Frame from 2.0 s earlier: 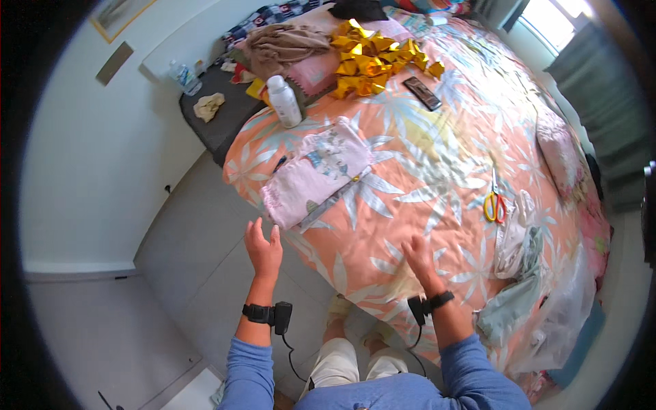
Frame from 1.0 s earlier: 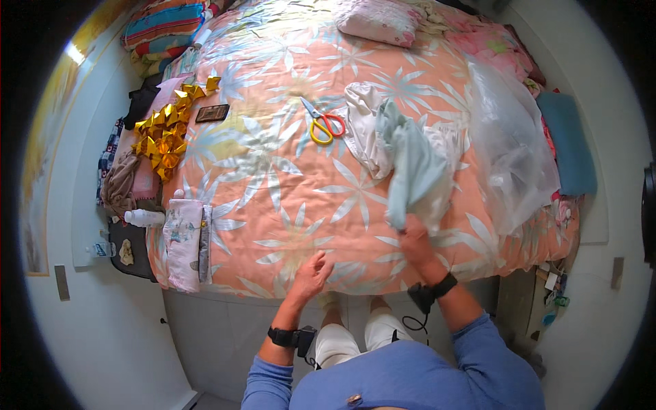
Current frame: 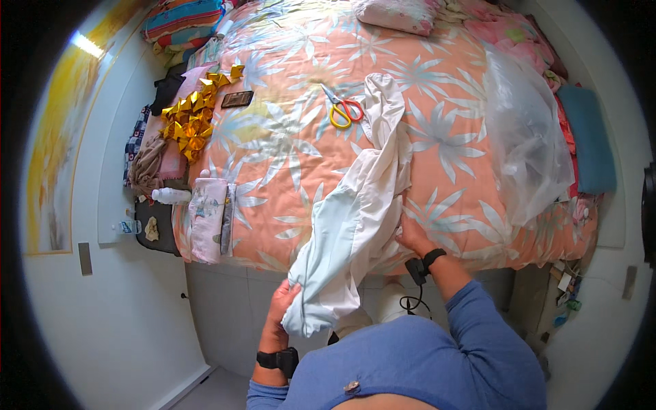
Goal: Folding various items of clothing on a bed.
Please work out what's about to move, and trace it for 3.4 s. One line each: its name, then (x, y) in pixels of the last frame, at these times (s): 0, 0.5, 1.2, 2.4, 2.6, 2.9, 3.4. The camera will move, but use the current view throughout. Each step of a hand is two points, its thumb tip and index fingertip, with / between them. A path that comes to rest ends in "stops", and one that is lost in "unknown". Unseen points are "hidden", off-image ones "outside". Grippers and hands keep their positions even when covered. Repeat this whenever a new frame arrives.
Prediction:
mint green and white hooded jacket: (357, 210) (332, 232) (472, 242) (423, 163) (404, 170) (347, 302) (433, 285)
left hand: (298, 286)/(303, 275) (281, 256)/(289, 246) (369, 230)/(368, 178) (128, 133)/(138, 119) (126, 144)/(133, 145) (75, 210)/(85, 178) (253, 265)/(285, 207)
right hand: (395, 235)/(399, 217) (479, 184)/(493, 172) (613, 221)/(624, 163) unknown

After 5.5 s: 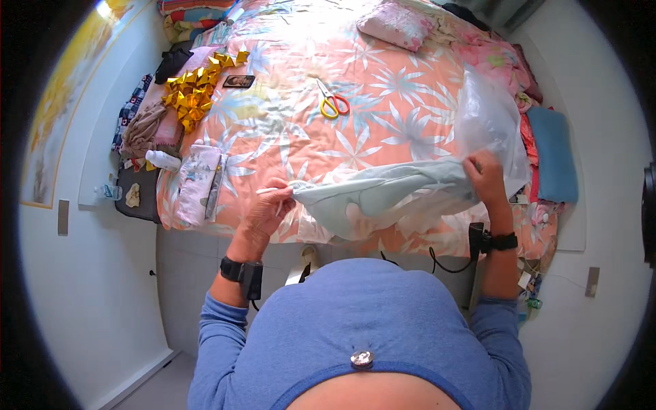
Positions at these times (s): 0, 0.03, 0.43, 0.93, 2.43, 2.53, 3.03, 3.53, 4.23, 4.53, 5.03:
mint green and white hooded jacket: (384, 200) (384, 200) (366, 212) (361, 206) (393, 184) (396, 176) (409, 165) (375, 123) (309, 191) (297, 192) (288, 209)
left hand: (288, 192)/(286, 187) (288, 193)/(285, 189) (299, 222)/(295, 218) (317, 222)/(313, 218) (284, 201)/(260, 177) (309, 203)/(287, 170) (318, 139)/(317, 129) (180, 70)/(194, 67) (216, 127)/(227, 121) (197, 173)/(207, 154) (203, 256)/(190, 230)
right hand: (467, 166)/(469, 164) (462, 176)/(465, 174) (404, 215)/(411, 213) (358, 220)/(365, 225) (482, 118)/(479, 97) (470, 113)/(464, 89) (505, 100)/(511, 60) (582, 83)/(585, 78) (438, 149)/(438, 161) (398, 189)/(407, 186) (353, 176)/(358, 170)

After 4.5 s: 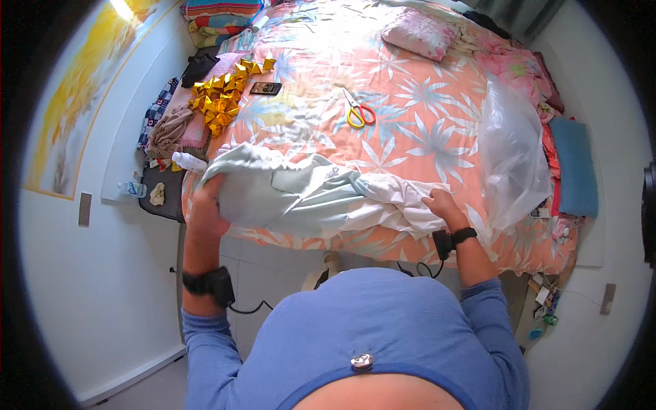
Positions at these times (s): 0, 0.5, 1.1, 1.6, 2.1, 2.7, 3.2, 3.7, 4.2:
mint green and white hooded jacket: (323, 200) (313, 216) (303, 228) (306, 231) (368, 192) (362, 275) (427, 212) (415, 169) (396, 164)
left hand: (225, 177)/(235, 158) (227, 256)/(215, 230) (211, 279)/(198, 261) (209, 259)/(208, 241) (233, 244)/(234, 220) (98, 131)/(91, 100) (230, 112)/(226, 104) (351, 94)/(342, 82) (314, 199)/(300, 185)
right hand: (422, 200)/(431, 197) (377, 186)/(383, 180) (335, 214)/(333, 188) (340, 243)/(338, 236) (509, 174)/(508, 167) unknown

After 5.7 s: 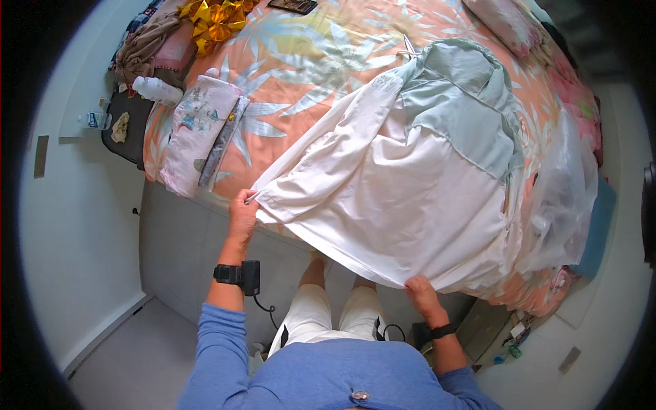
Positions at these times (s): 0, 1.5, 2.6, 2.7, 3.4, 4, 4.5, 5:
mint green and white hooded jacket: (410, 174) (386, 162) (378, 161) (377, 163) (385, 160) (415, 166) (421, 157) (430, 150)
left hand: (259, 196)/(260, 193) (271, 184)/(264, 181) (268, 189)/(271, 173) (263, 188)/(269, 172) (246, 187)/(258, 166) (377, 282)/(394, 261) (318, 282)/(319, 261) (320, 276)/(323, 262)
right hand: (408, 289)/(410, 286) (329, 144)/(330, 146) (338, 142)/(334, 149) (349, 133)/(344, 140) (355, 171)/(351, 176) (439, 168)/(425, 167) (441, 112)/(412, 112) (435, 95)/(425, 91)

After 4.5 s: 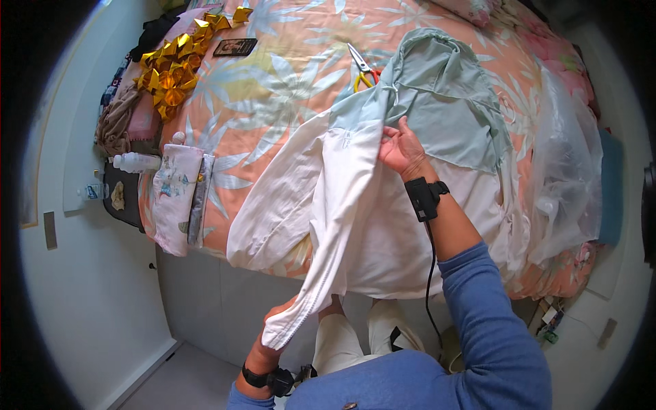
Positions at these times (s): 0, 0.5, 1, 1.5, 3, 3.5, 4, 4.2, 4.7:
mint green and white hooded jacket: (384, 174) (391, 164) (406, 175) (409, 179) (376, 200) (382, 193) (367, 184) (358, 184) (352, 181)
left hand: (299, 321)/(299, 301) (296, 316)/(302, 301) (384, 307)/(394, 283) (265, 219)/(254, 213) (259, 260)/(261, 253) (200, 245)/(201, 247) (206, 257)/(194, 244) (211, 258)/(206, 255) (186, 255)/(182, 255)
right hand: (403, 116)/(373, 124) (393, 99)/(381, 97) (445, 128)/(448, 131) (374, 192)/(374, 167) (374, 140)/(395, 132) (367, 149)/(385, 123) (357, 110)/(348, 95) (363, 107)/(364, 110) (358, 91)/(358, 87)

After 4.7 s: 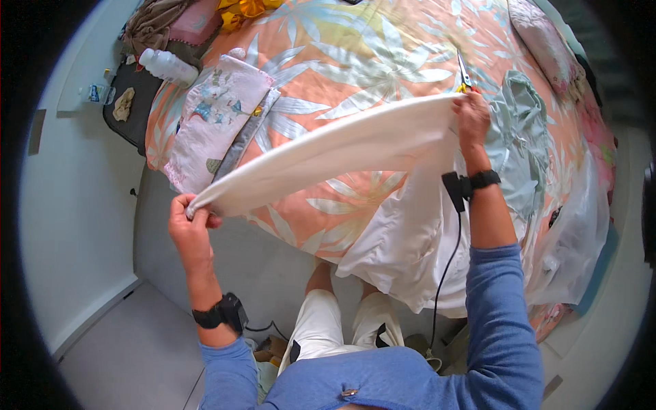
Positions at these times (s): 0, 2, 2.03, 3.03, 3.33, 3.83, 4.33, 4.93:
mint green and white hooded jacket: (446, 190) (447, 212) (447, 215) (443, 204) (441, 202) (452, 201) (440, 194) (520, 241)
left hand: (206, 202)/(201, 202) (397, 174)/(391, 177) (397, 171)/(392, 174) (378, 154)/(378, 151) (360, 155)/(355, 144) (364, 177)/(369, 146) (390, 212)/(387, 200) (486, 251)/(478, 247)
right hand: (459, 100)/(458, 95) (375, 284)/(376, 280) (374, 285)/(375, 281) (329, 292)/(309, 290) (323, 299)/(309, 306) (379, 284)/(368, 289) (513, 284)/(511, 287) (499, 305)/(504, 302)

